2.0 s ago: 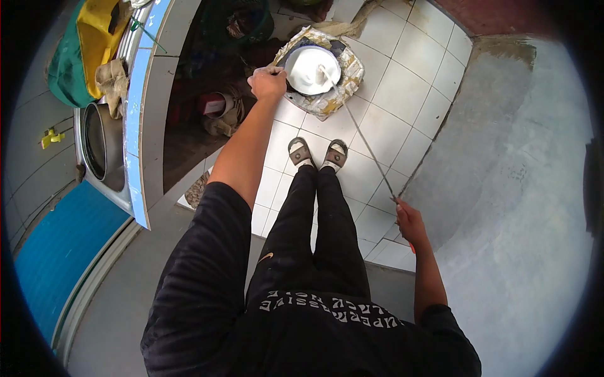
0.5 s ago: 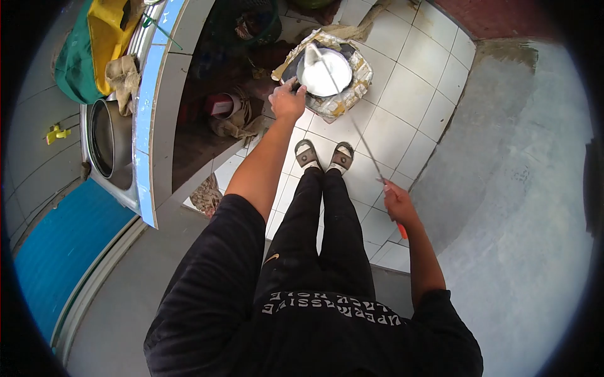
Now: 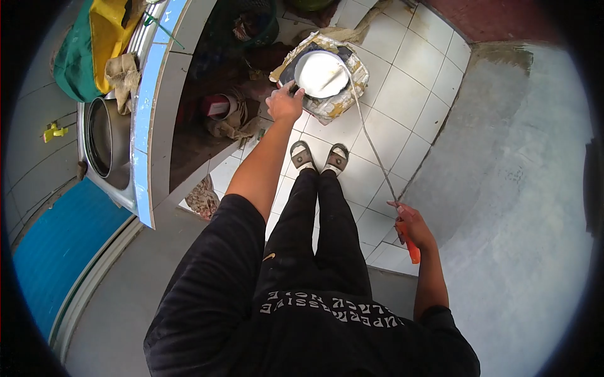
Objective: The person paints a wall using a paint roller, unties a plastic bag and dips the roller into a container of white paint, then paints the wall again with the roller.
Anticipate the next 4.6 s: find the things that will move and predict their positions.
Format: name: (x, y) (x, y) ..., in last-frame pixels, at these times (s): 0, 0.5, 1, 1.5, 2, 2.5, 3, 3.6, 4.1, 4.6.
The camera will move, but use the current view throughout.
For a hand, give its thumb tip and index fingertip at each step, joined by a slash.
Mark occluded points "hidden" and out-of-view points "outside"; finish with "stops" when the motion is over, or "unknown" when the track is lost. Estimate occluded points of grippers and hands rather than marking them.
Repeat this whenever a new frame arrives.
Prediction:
long paint roller with orange handle: (372, 149) (371, 154) (366, 150) (362, 144) (361, 146) (364, 155) (364, 154) (368, 164) (373, 165) (362, 164)
left hand: (303, 92)/(292, 83) (304, 95)/(294, 84) (303, 95)/(294, 84) (303, 95)/(294, 85) (303, 97)/(292, 84) (304, 97)/(293, 85) (304, 97)/(291, 85) (327, 114)/(322, 118) (366, 148)/(367, 148) (359, 146)/(360, 146)
right hand: (400, 208)/(390, 203) (399, 206)/(382, 205) (392, 206)/(389, 199) (388, 205)/(388, 201) (386, 206)/(385, 199) (394, 200)/(373, 207) (395, 200)/(373, 208) (399, 213)/(377, 219) (410, 224)/(386, 227) (382, 262)/(386, 244)

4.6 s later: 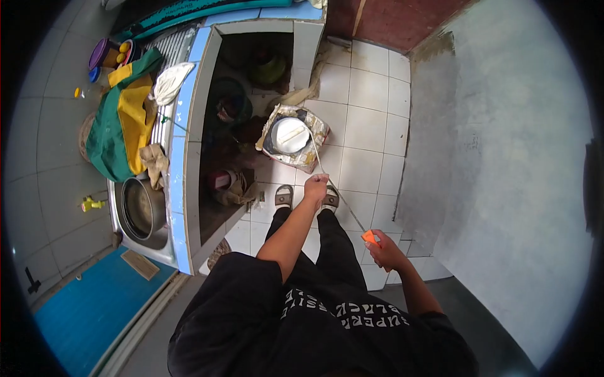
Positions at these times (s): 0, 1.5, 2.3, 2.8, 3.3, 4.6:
long paint roller with orange handle: (331, 186) (310, 190) (326, 193) (476, 213) hidden hidden
left hand: (328, 176)/(329, 176) (314, 189)/(309, 186) (328, 196)/(327, 196) (469, 236)/(469, 223) (557, 310)/(561, 296) unknown
right hand: (367, 246)/(368, 234) (324, 246)/(332, 238) (339, 273)/(348, 259) (389, 296)/(405, 280) (511, 335)/(521, 330) unknown

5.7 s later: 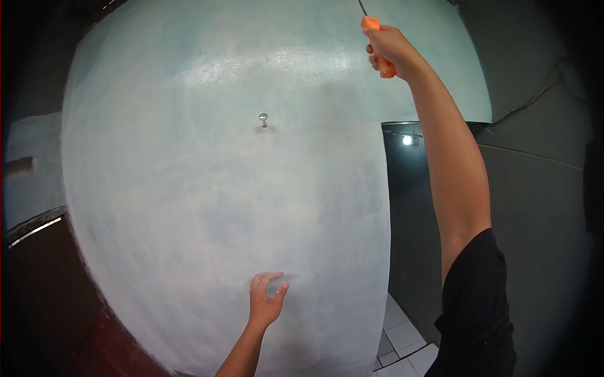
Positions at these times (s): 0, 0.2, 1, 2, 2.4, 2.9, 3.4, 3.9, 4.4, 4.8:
long paint roller with orange handle: (362, 8) (391, 9) (420, 22) (465, 146) (453, 106) (463, 192) (466, 147) (473, 195) (469, 174) (459, 84)
left hand: (288, 285)/(282, 275) (310, 283)/(304, 274) (368, 270)/(362, 262) (400, 302)/(395, 294) (394, 304)/(388, 296) (401, 314)/(396, 305) (395, 314)/(390, 306) (394, 317)/(389, 309) (391, 320)/(387, 313) (388, 316)/(383, 309)
right hand: (366, 32)/(366, 37) (403, 39)/(400, 44) (431, 48)/(429, 52) (487, 198)/(482, 191) (471, 151)/(467, 150) (484, 256)/(484, 247) (486, 202)/(482, 198) (498, 262)/(497, 250) (493, 236)/(488, 232) (479, 117)/(475, 124)

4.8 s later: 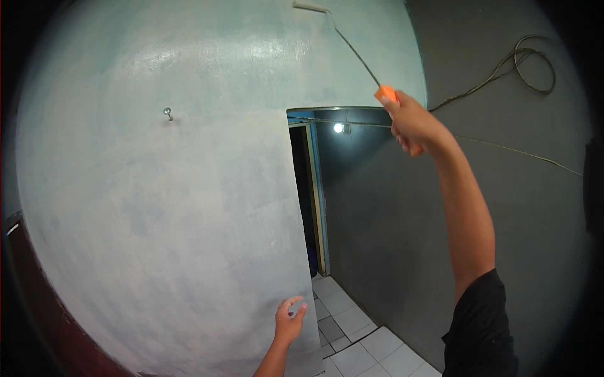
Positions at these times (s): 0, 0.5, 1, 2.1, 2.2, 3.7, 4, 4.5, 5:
long paint roller with orange handle: (363, 64) outside (333, 0) (364, 130) (352, 94) (318, 180) (303, 90) (293, 4) (304, 110)
left hand: (305, 306)/(301, 299) (295, 296)/(289, 290) (297, 294)/(291, 289) (324, 315)/(320, 309) (321, 315)/(317, 309) (187, 90)/(174, 75) (190, 90)/(176, 73) (187, 90)/(171, 71) (188, 87)/(170, 70)
right hand: (385, 97)/(384, 106) (355, 18)/(364, 31) (342, 21)/(349, 32) (388, 183)/(390, 183) (376, 142)/(379, 144) (337, 262)/(345, 250) (321, 150)/(328, 146) (300, 17)/(304, 27) (321, 166)/(327, 164)

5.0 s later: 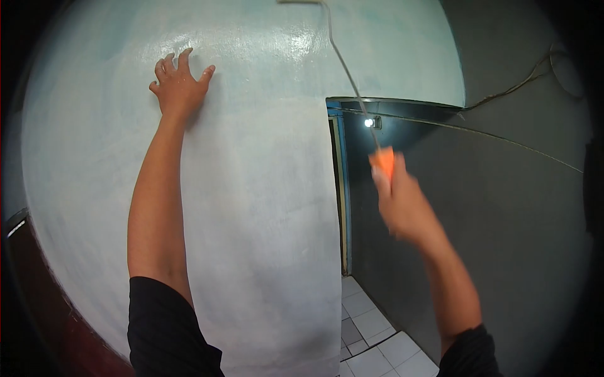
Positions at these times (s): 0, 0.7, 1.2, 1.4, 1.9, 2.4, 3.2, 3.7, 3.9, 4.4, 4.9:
long paint roller with orange handle: (359, 99) (357, 153) outside outside (302, 92) (323, 185) outside (281, 126) (301, 219) (264, 109) outside
left hand: (208, 69)/(186, 50) (205, 69)/(185, 51) (207, 75)/(191, 52) (208, 75)/(193, 53) (208, 75)/(191, 53) (205, 72)/(190, 52) (206, 73)/(189, 54) (193, 74)/(183, 53) (189, 78)/(178, 54) (189, 83)/(168, 57) (192, 85)/(170, 62)
right hand: (379, 171)/(384, 167) (376, 250)/(386, 236) (312, 28)/(321, 37) (300, 5)/(301, 12) (316, 166)/(335, 161) (334, 292)/(347, 281) outside/(277, 4) (298, 221)/(318, 205) (320, 318)/(333, 305) (279, 201)/(305, 187) (228, 25)/(243, 29)

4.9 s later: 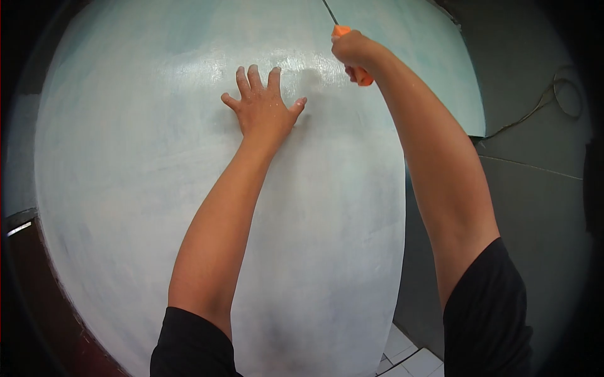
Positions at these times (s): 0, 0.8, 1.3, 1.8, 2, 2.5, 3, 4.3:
long paint roller with orange handle: (331, 13) (357, 235) (343, 173) (351, 240) (356, 240) (350, 137) (305, 0) (349, 241)
left hand: (297, 100)/(272, 71) (323, 127)/(303, 102) (345, 160)/(328, 153) (356, 239)/(345, 237) (361, 232)/(348, 230) (348, 120)/(330, 122) (267, 63)/(253, 71) (360, 249)/(358, 250)
right hand: (338, 51)/(346, 58) (363, 328)/(375, 316) (350, 267)/(364, 259) (369, 343)/(365, 327) (374, 343)/(370, 325) (383, 229)/(384, 205) (319, 12)/(322, 10) (384, 371)/(396, 341)

